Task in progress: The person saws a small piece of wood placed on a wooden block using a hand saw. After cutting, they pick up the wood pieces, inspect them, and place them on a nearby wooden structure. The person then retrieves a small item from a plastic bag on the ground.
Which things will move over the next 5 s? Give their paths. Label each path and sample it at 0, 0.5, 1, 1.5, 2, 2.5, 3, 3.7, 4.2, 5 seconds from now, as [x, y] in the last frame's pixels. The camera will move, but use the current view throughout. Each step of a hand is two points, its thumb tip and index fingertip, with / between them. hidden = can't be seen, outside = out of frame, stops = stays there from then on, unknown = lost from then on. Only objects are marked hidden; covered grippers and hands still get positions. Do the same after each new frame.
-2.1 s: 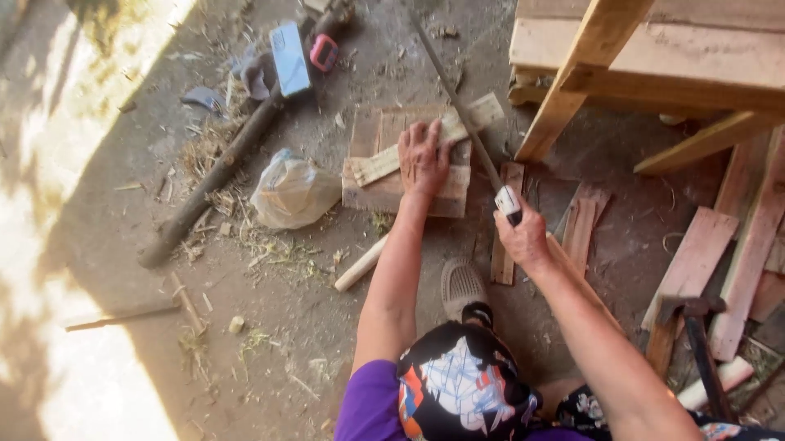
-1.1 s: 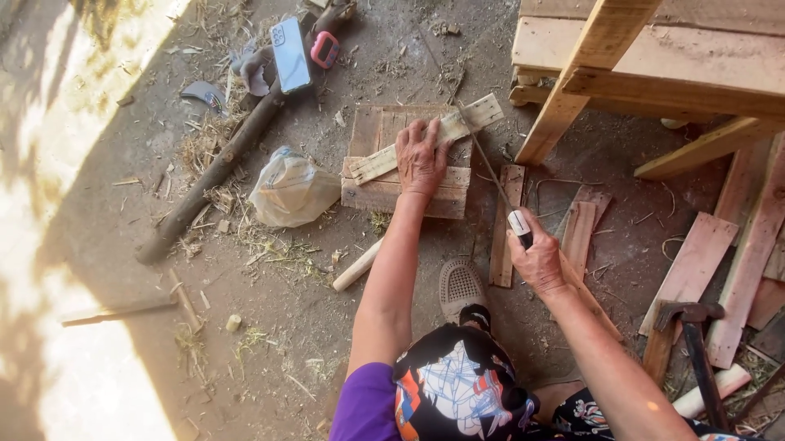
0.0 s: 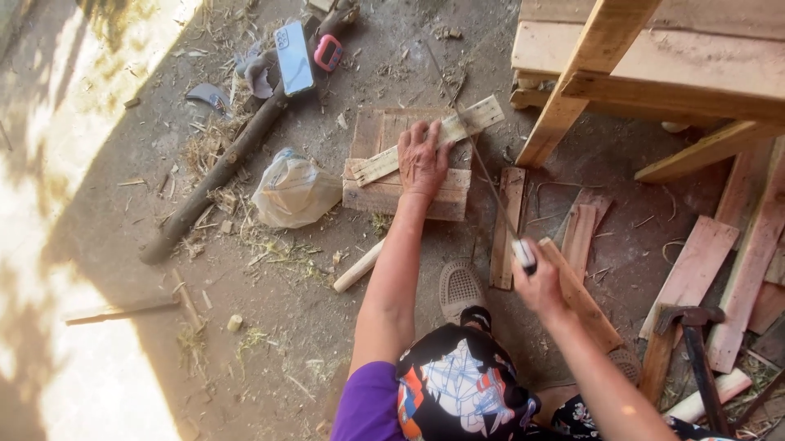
hand saw with black and white handle: [481, 163] [464, 128] [471, 121] [479, 142] [478, 144] [477, 147] [478, 143] [476, 147] [476, 147] [471, 134]
right hand: [509, 259]/[511, 242] [493, 216]/[498, 193] [498, 221]/[507, 198] [508, 245]/[516, 222] [506, 240]/[513, 216] [508, 242]/[514, 217] [506, 235]/[513, 212] [510, 241]/[517, 217] [511, 243]/[518, 219] [500, 224]/[505, 202]

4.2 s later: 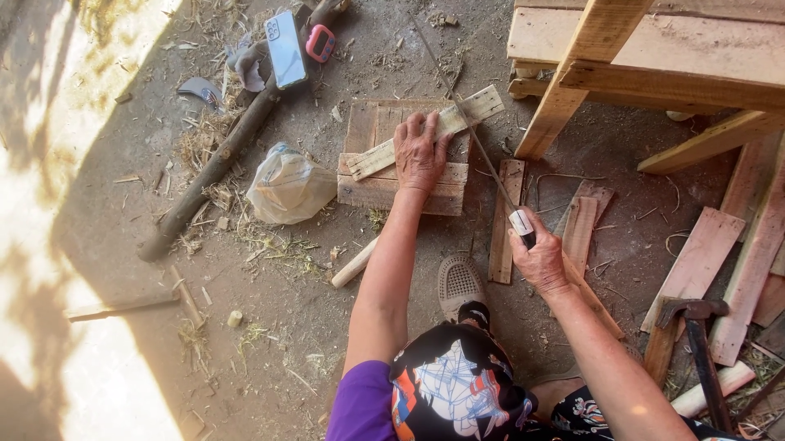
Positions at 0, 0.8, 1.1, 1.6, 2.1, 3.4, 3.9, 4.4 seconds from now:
hand saw with black and white handle: [473, 136] [468, 123] [481, 152] [473, 125] [456, 100] [464, 117] [473, 134] [484, 157]
right hand: [511, 233]/[518, 209] [500, 214]/[504, 192] [512, 247]/[518, 229] [503, 222]/[509, 199] [493, 197]/[497, 172] [495, 203]/[497, 180] [503, 229]/[507, 207] [520, 247]/[523, 231]

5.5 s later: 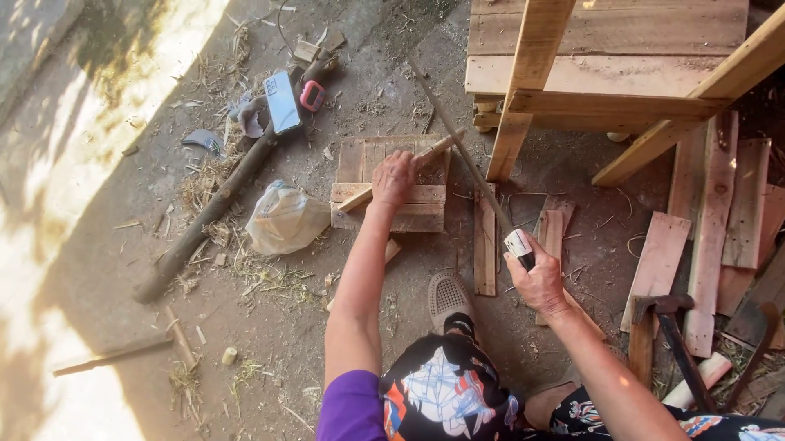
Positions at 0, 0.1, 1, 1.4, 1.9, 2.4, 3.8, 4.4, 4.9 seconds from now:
hand saw with black and white handle: [471, 165] [469, 168] [455, 177] [429, 134] [430, 132] [469, 202] [477, 214] [456, 177] [462, 191]
left hand: [417, 159]/[410, 164] [419, 155]/[411, 162] [417, 139]/[406, 149] [413, 140]/[405, 148] [410, 142]/[406, 149] [408, 141]/[406, 147] [408, 143]/[407, 146] [411, 139]/[404, 145] [412, 136]/[404, 145]
right hand: [504, 258]/[514, 233] [500, 258]/[511, 234] [491, 259]/[494, 236] [462, 207]/[465, 185] [461, 207]/[465, 185] [505, 290]/[514, 270] [514, 307]/[516, 282] [487, 256]/[493, 233] [500, 270]/[503, 248]

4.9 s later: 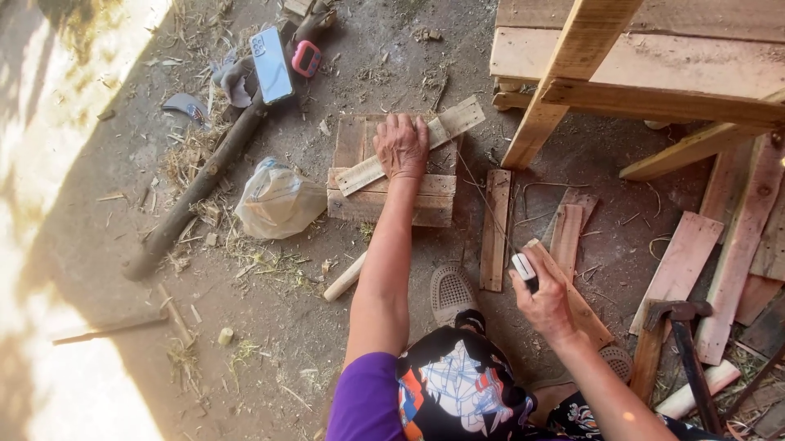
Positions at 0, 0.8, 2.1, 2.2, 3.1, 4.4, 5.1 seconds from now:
hand saw with black and white handle: [475, 183] [481, 194] [482, 194] [483, 196] [465, 175] [479, 206] [486, 220]
right hand: [514, 270]/[518, 246] [511, 288]/[522, 267] [521, 286]/[527, 259] [521, 287]/[528, 258] [496, 266]/[505, 246] [511, 303]/[519, 280] [512, 316]/[524, 292]

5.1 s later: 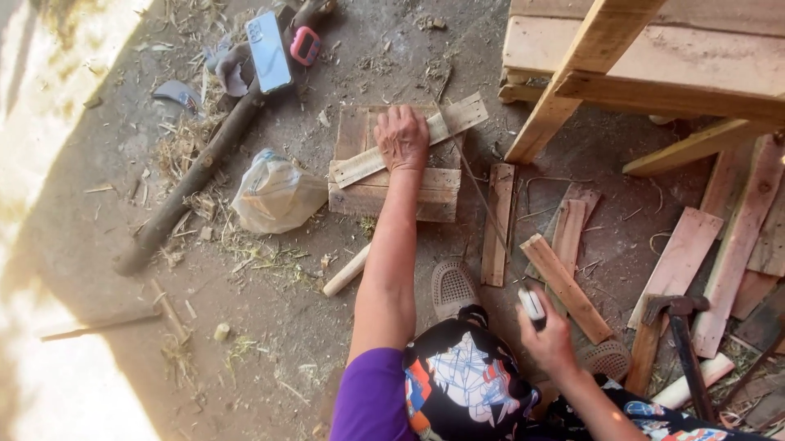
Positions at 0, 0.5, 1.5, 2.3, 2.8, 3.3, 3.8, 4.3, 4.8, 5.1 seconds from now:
hand saw with black and white handle: [488, 212] [458, 148] [473, 177] [449, 129] [482, 196] [456, 141] [440, 111] [470, 178] [469, 183] [444, 117]
right hand: [512, 308]/[524, 284] [481, 238]/[489, 219] [498, 263]/[503, 245] [477, 209]/[483, 186] [509, 294]/[519, 268] [478, 232]/[488, 207] [466, 190]/[472, 165] [500, 275]/[508, 252] [502, 280]/[504, 257] [475, 210]/[477, 187]

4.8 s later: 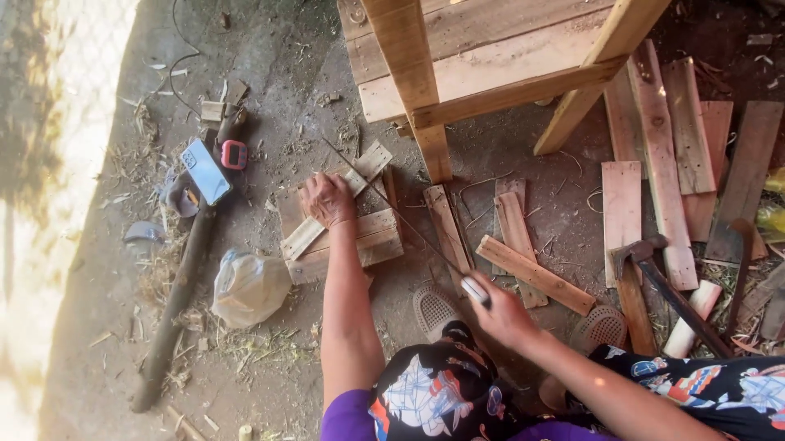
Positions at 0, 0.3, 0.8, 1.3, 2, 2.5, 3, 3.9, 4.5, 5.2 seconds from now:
hand saw with black and white handle: [406, 222] [360, 176] [412, 226] [383, 196] [384, 196] [345, 160] [383, 195] [345, 156] [362, 170] [378, 182]
right hand: [470, 297]/[464, 274] [420, 242]/[414, 222] [479, 302]/[474, 277] [439, 272]/[437, 247] [446, 270]/[444, 248] [406, 226]/[399, 204] [441, 267]/[441, 245] [404, 227]/[398, 205] [418, 238]/[415, 217] [437, 256]/[433, 234]

